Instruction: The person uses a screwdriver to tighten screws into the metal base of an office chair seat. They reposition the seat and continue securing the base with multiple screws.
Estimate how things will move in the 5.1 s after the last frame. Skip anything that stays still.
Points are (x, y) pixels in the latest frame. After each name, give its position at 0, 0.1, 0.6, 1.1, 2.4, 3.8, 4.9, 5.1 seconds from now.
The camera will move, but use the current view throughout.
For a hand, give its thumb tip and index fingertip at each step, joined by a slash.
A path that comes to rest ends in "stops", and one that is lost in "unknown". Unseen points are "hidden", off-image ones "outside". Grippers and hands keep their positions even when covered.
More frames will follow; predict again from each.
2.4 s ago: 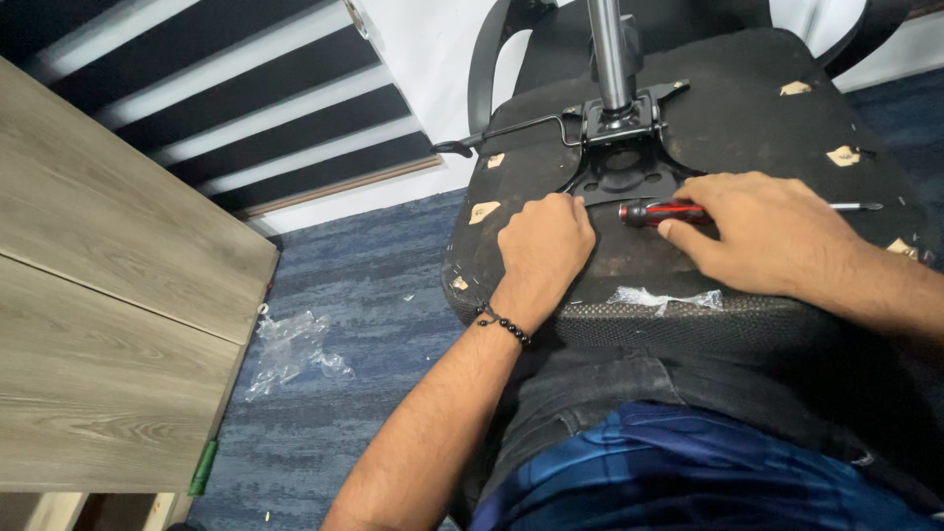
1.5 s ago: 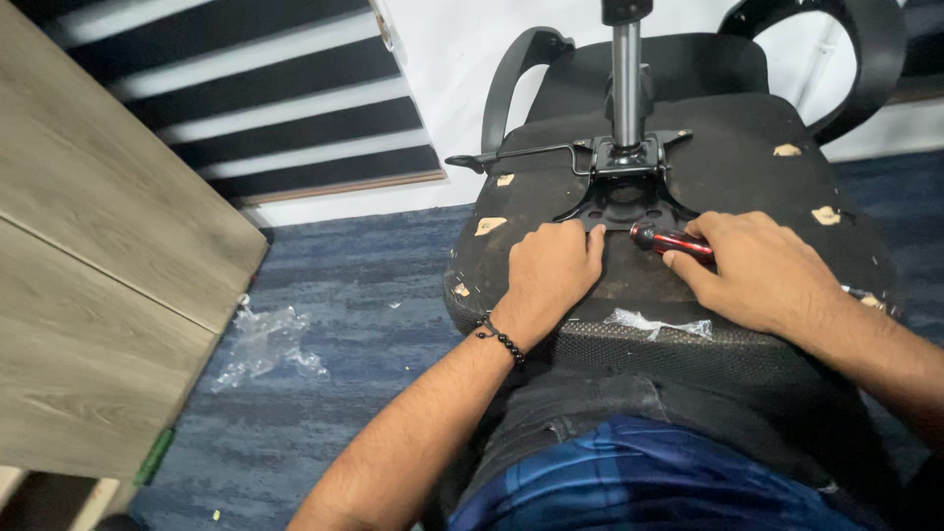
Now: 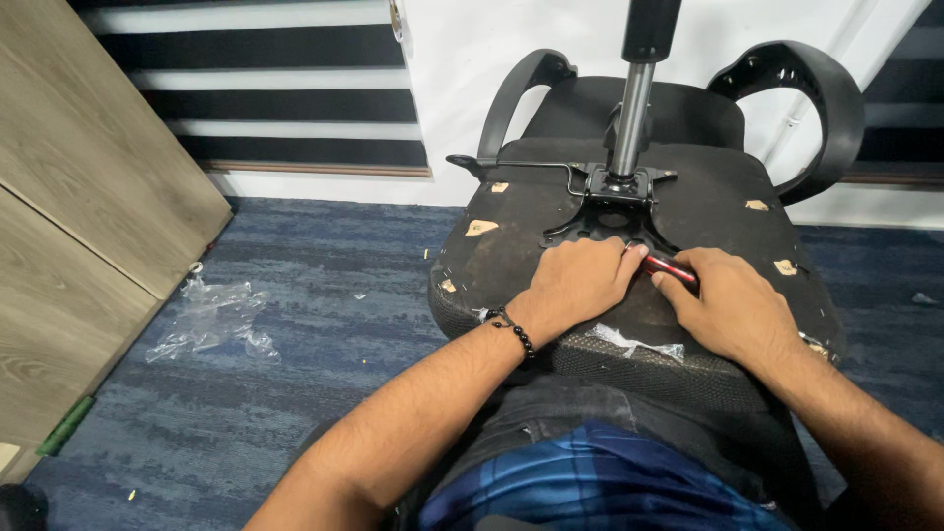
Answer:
red and black screwdriver: (677, 271) (682, 261) (704, 248) (697, 257) (738, 228) (750, 221) (767, 213) (766, 214)
small metal screw: hidden hidden hidden hidden hidden (704, 272) (683, 253) (684, 253)
left hand: (642, 251)/(615, 266) (647, 255)/(616, 269) (666, 259)/(640, 264) (661, 278)/(640, 275) (666, 236)/(660, 234) (698, 271)/(693, 264) (676, 254)/(685, 241) (681, 246)/(684, 235)
right hand: (661, 281)/(677, 266) (669, 270)/(693, 254) (686, 254)/(709, 239) (679, 266)/(701, 251) (713, 230)/(738, 206) (728, 226)/(740, 207) (747, 223)/(767, 208) (744, 224)/(765, 209)

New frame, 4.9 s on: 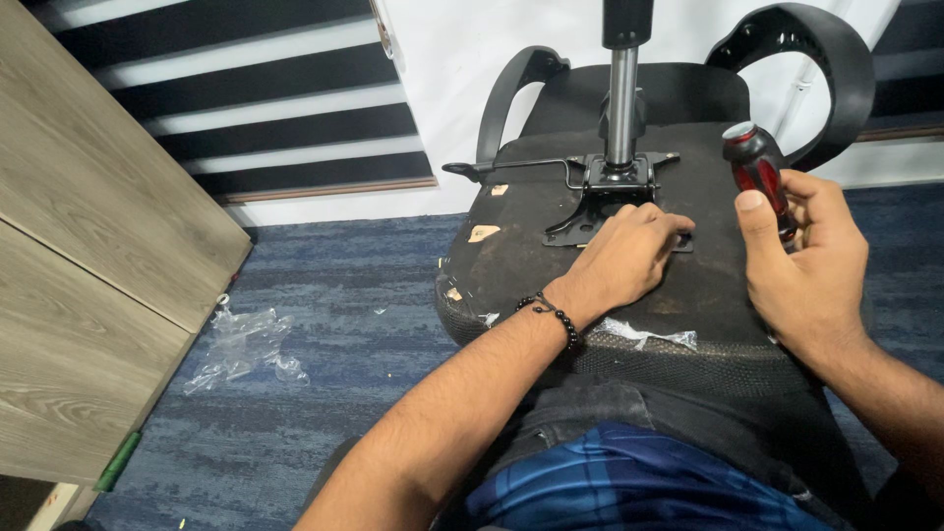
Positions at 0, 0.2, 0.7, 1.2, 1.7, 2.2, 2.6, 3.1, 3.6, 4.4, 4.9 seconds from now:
red and black screwdriver: (765, 192) (764, 192) (761, 193) (757, 195) (752, 197) (747, 200) (746, 202) (722, 212) (694, 240) (684, 235) (696, 233)
left hand: (677, 241)/(686, 227) (680, 233)/(683, 221) (690, 238)/(681, 223) (699, 240)/(690, 233) (693, 243)/(713, 219) (688, 237)/(693, 218) (688, 241)/(680, 230) (690, 237)/(681, 221) (662, 233)/(664, 217) (669, 232)/(652, 220) (673, 237)/(661, 226)
right hand: (744, 204)/(766, 186) (741, 205)/(763, 187) (741, 202)/(759, 184) (737, 203)/(758, 185) (734, 205)/(748, 187) (728, 209)/(746, 188) (726, 210)/(745, 187) (696, 226)/(732, 215) (681, 258)/(703, 250) (687, 255)/(680, 224) (694, 251)/(686, 231)

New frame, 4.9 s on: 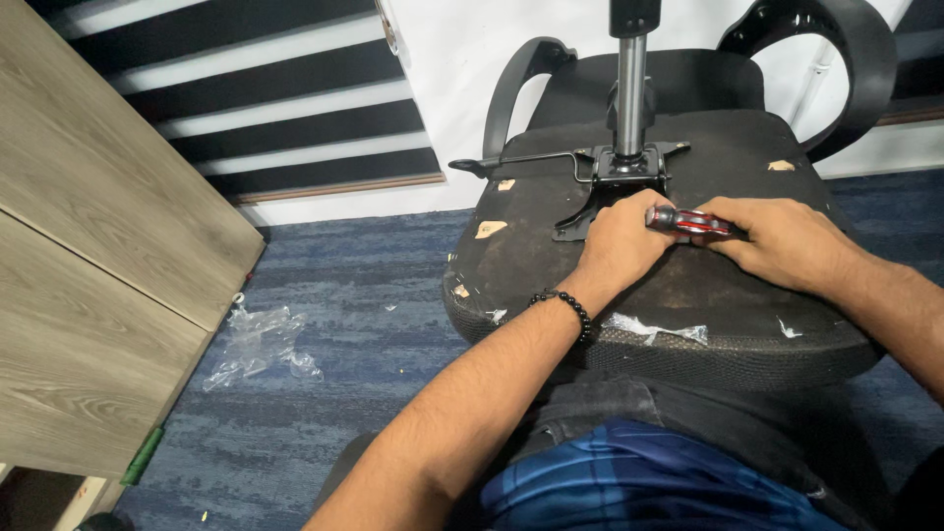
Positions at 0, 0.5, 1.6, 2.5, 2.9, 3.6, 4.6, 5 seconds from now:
red and black screwdriver: (705, 226) (710, 225) (742, 197) (740, 200) (722, 211) (712, 216) stops
left hand: (681, 230)/(669, 219) (691, 234)/(685, 214) (698, 227)/(676, 227) (700, 239)/(689, 223) (698, 240)/(698, 225) (683, 231)/(686, 220) (688, 244)/(687, 220) (688, 248)/(684, 226)
right hand: (703, 244)/(695, 224) (706, 244)/(697, 217) (733, 225)/(738, 198) (733, 225)/(735, 195) (723, 233)/(728, 205) (700, 234)/(699, 216) (698, 233)/(706, 222) (700, 237)/(704, 227)

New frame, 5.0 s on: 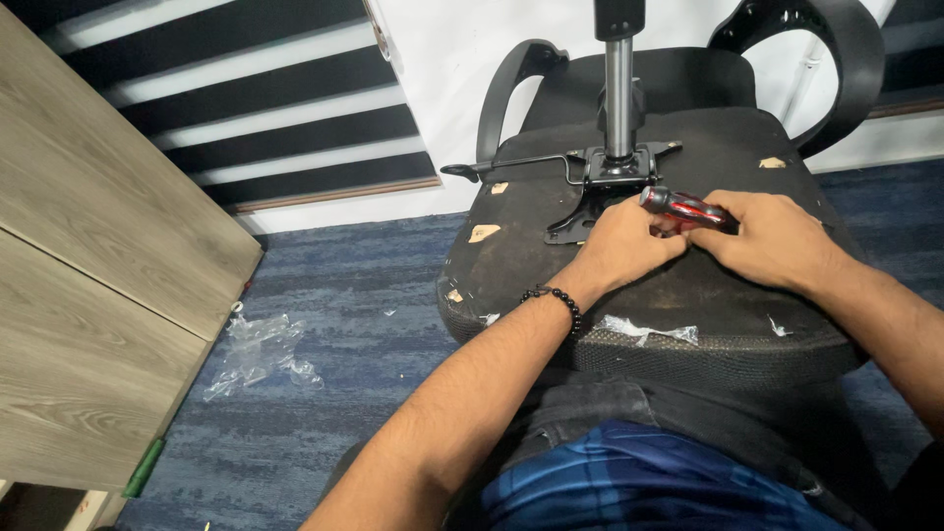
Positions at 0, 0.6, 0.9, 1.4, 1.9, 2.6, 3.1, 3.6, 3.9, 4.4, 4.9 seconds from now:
red and black screwdriver: (699, 212) (702, 211) (702, 211) (700, 208) (708, 188) (717, 80) (712, 89) (699, 106) (688, 109) (683, 113) (662, 125)
left hand: (681, 245)/(678, 223) (686, 239)/(680, 223) (685, 233)/(684, 223) (691, 238)/(680, 220) (694, 233)/(681, 228) (698, 219)/(691, 217) (695, 226)/(686, 217) (689, 224)/(683, 223) (689, 221)/(680, 219) (690, 219)/(685, 215) (694, 229)/(679, 221)
right hand: (694, 234)/(698, 223) (694, 233)/(703, 223) (693, 234)/(697, 215) (692, 233)/(711, 219) (694, 218)/(715, 176) (713, 78)/(701, 77) (710, 97)/(691, 89) (699, 134)/(679, 128) (690, 144)/(671, 133) (684, 168)/(666, 170) (668, 178)/(679, 176)

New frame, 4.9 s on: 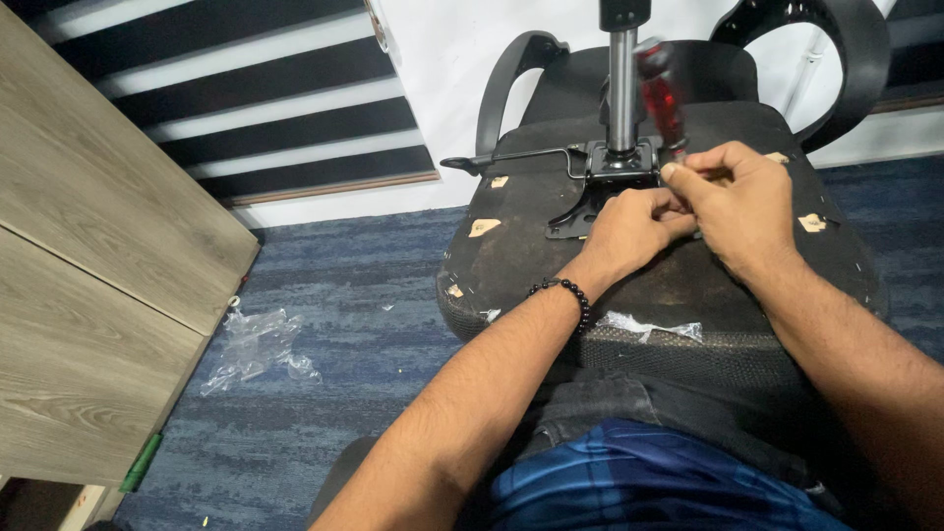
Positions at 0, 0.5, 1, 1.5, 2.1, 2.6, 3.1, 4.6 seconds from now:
red and black screwdriver: (667, 118) (704, 105) (730, 104) (729, 104) (725, 96) (726, 99) (676, 118) (739, 96)
right hand: (673, 173)/(684, 171) (687, 164)/(682, 164) (704, 173)/(692, 171) (698, 172)/(703, 170) (695, 173)/(699, 166) (701, 177)/(687, 168) (682, 186)/(679, 179) (701, 180)/(689, 174)

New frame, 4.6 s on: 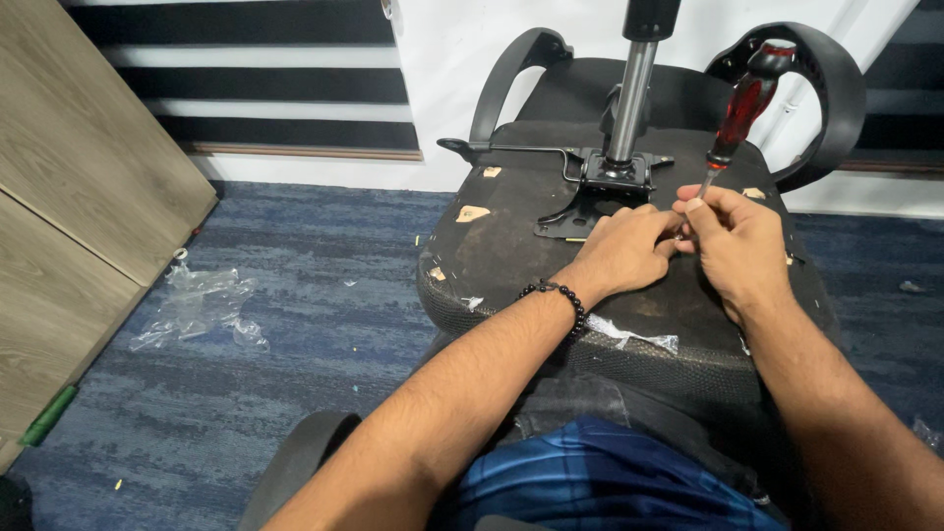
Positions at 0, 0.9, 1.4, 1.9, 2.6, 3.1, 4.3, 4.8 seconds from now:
red and black screwdriver: (735, 130) (712, 124) (731, 125) (735, 125) (728, 141) (707, 152) (696, 160) (706, 157)
left hand: (672, 246)/(678, 231) (685, 247)/(671, 239) (684, 228)/(672, 227) (683, 234)/(677, 227) (674, 240)/(669, 238) (672, 242)/(662, 243) stops
right hand: (689, 203)/(678, 196) (681, 199)/(691, 201) (682, 202)/(686, 193) (694, 200)/(688, 194) (685, 207)/(680, 200) (677, 215)/(674, 208) stops

